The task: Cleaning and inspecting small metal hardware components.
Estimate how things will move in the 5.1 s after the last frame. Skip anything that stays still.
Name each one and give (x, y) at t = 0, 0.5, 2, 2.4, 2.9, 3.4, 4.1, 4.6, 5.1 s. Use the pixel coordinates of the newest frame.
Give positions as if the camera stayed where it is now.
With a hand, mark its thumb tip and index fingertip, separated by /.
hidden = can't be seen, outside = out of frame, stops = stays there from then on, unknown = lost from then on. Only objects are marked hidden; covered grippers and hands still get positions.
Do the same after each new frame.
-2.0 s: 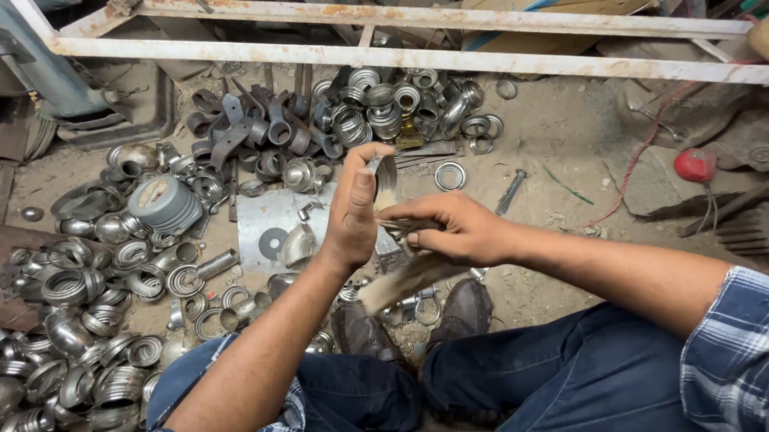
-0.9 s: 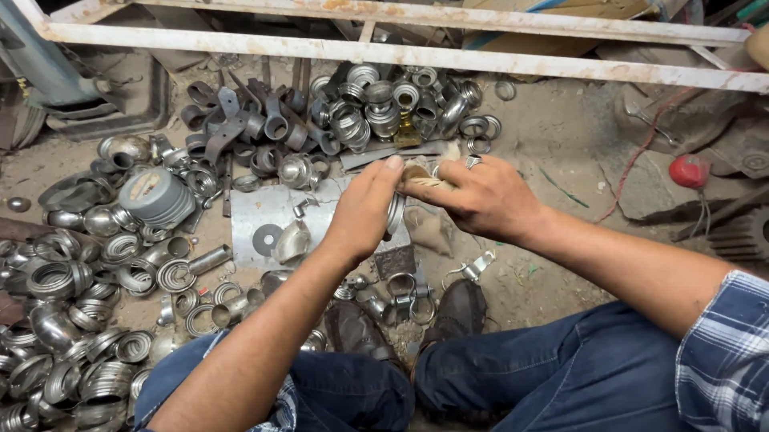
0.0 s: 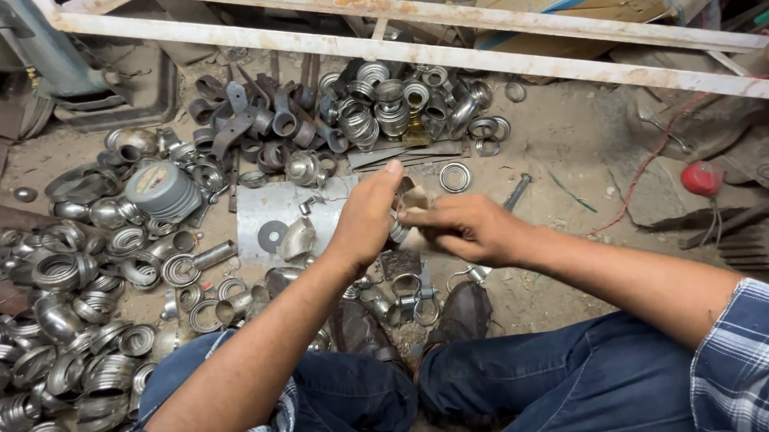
beige cloth rag: (416, 216) (433, 225) (410, 305) (445, 170) (425, 250) (427, 244) (428, 255) (433, 210) (422, 255)
left hand: (392, 167)/(403, 195) (381, 161)/(415, 187) (381, 164)/(398, 184) (407, 170)/(424, 183) (400, 170)/(405, 192) (391, 166)/(402, 184) (396, 173)/(399, 190) (397, 164)/(401, 176) (393, 167)/(408, 179)
right hand: (438, 237)/(401, 219) (440, 210)/(413, 201) (416, 257)/(387, 223) (443, 207)/(418, 195) (434, 230)/(408, 210) (428, 248)/(400, 213) (432, 258)/(400, 218) (446, 202)/(407, 186) (416, 241)/(413, 229)

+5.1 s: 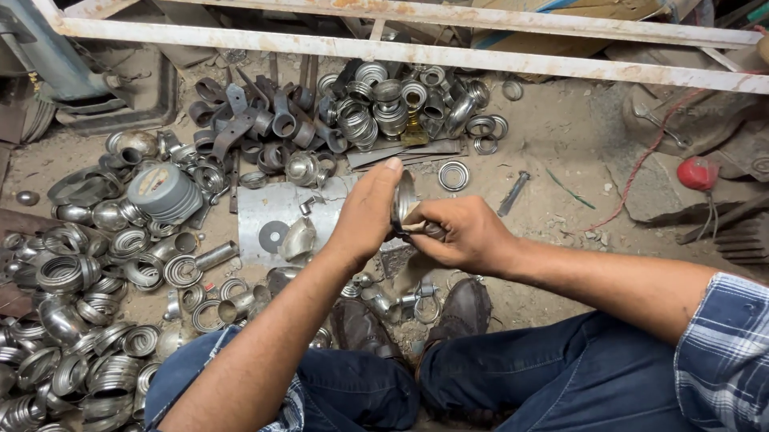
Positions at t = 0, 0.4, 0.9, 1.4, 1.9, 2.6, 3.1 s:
beige cloth rag: (421, 252) (431, 239) (436, 218) (422, 239) (435, 272) (430, 259) (528, 214)
ridged steel ring: (404, 202) (406, 182) (399, 200) (395, 201) (393, 204) (413, 224) (487, 181)
left hand: (391, 165)/(406, 177) (415, 177)/(409, 148) (386, 158)/(407, 175) (380, 164)/(406, 180) (377, 163)/(397, 184) (407, 195)/(386, 194) (405, 278)/(406, 252)
right hand: (414, 238)/(411, 226) (424, 229)/(417, 216) (441, 200)/(404, 178) (433, 235)/(400, 215) (433, 262)/(388, 222) (436, 245)/(438, 238) (502, 193)/(498, 183)

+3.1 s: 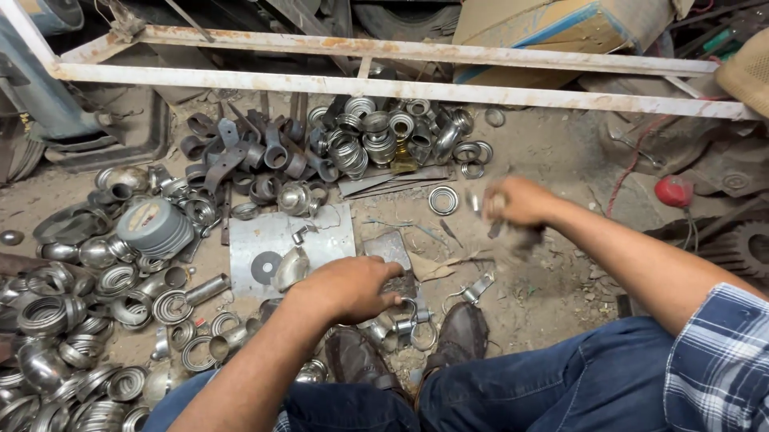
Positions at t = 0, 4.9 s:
beige cloth rag: (514, 234) (501, 244)
ridged steel ring: (473, 204) (410, 224)
right hand: (488, 215)/(484, 205) (488, 250)/(475, 230)

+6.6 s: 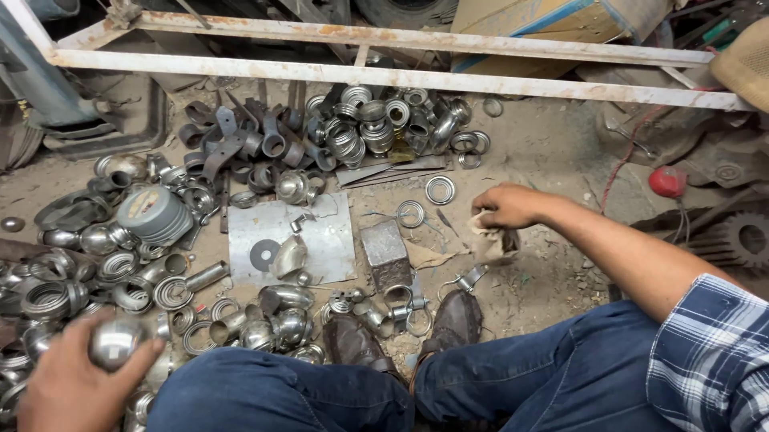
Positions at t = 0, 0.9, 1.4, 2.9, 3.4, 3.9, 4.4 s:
beige cloth rag: (493, 240) (408, 200) (416, 173) (372, 167) (394, 171) (390, 179) (399, 176)
shiny steel ball: (118, 343) (409, 217) (411, 203) (391, 211) (403, 212) (397, 214) (394, 206)
left hand: (165, 350)/(111, 322) (393, 188)/(403, 163) (383, 190)/(395, 169) (366, 184)/(388, 171) (361, 191)/(392, 185) (359, 193)/(386, 186) (353, 182)/(386, 174)
right hand: (481, 224)/(477, 217) (419, 220)/(400, 189) (420, 155)/(402, 159) (402, 186)/(384, 156) (415, 176)/(395, 170) (412, 180)/(393, 170) (420, 174)/(397, 158)

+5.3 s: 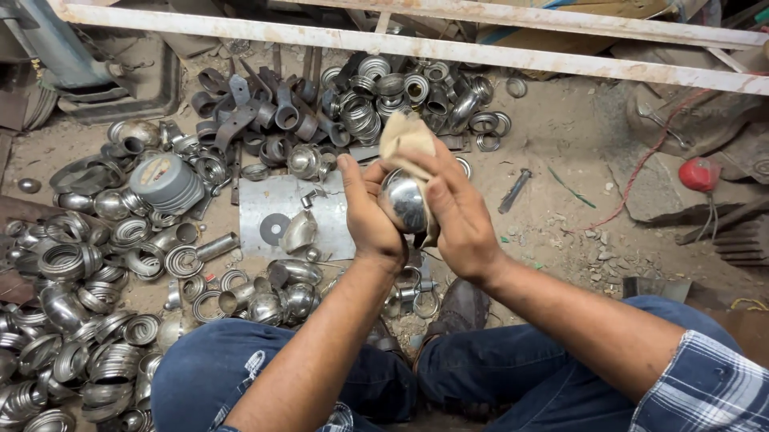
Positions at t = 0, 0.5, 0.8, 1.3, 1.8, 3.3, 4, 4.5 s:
beige cloth rag: (407, 144) (411, 146) (436, 157) (445, 155) (409, 164) (416, 183) (471, 177) (455, 189)
shiny steel ball: (406, 200) (421, 197) (441, 204) (447, 210) (420, 214) hidden (445, 214) (444, 232)
left hand: (334, 163)/(404, 159) (385, 175)/(404, 171) (390, 172)/(428, 172) (406, 180)/(432, 180) (389, 175)/(417, 168) (406, 177)/(427, 171) (402, 178)/(438, 200) (419, 188)/(443, 206)
right hand: (446, 168)/(407, 147) (452, 174)/(418, 160) (463, 143)/(428, 152) (511, 116)/(437, 134) (453, 214)/(415, 170) (452, 218)/(422, 180) (506, 132)/(471, 165) (476, 173)/(436, 163)

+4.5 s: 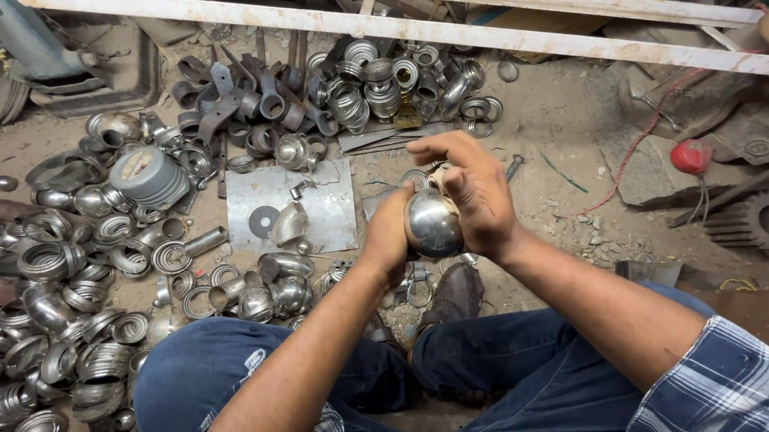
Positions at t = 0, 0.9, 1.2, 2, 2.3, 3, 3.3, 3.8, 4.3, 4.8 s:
beige cloth rag: (442, 180) (375, 168) (428, 177) (445, 222) (526, 205) (511, 179) (518, 143) (523, 182) stops
shiny steel ball: (434, 223) (422, 207) (418, 202) (438, 188) (508, 173) (484, 108) stops
left hand: (407, 179)/(432, 196) (365, 167)/(408, 183) (370, 163)/(413, 167) (370, 180)/(371, 171) (376, 172)/(375, 146) (126, 247)/(127, 205) (174, 350)/(156, 353) unknown
right hand: (463, 162)/(423, 153) (437, 279)/(385, 190) (446, 193)/(407, 159) (438, 215)/(431, 177) (494, 188)/(506, 164) (525, 190)/(518, 171) (523, 144)/(526, 144) (529, 162)/(529, 151) (533, 173)/(531, 152) (529, 175)/(527, 153)

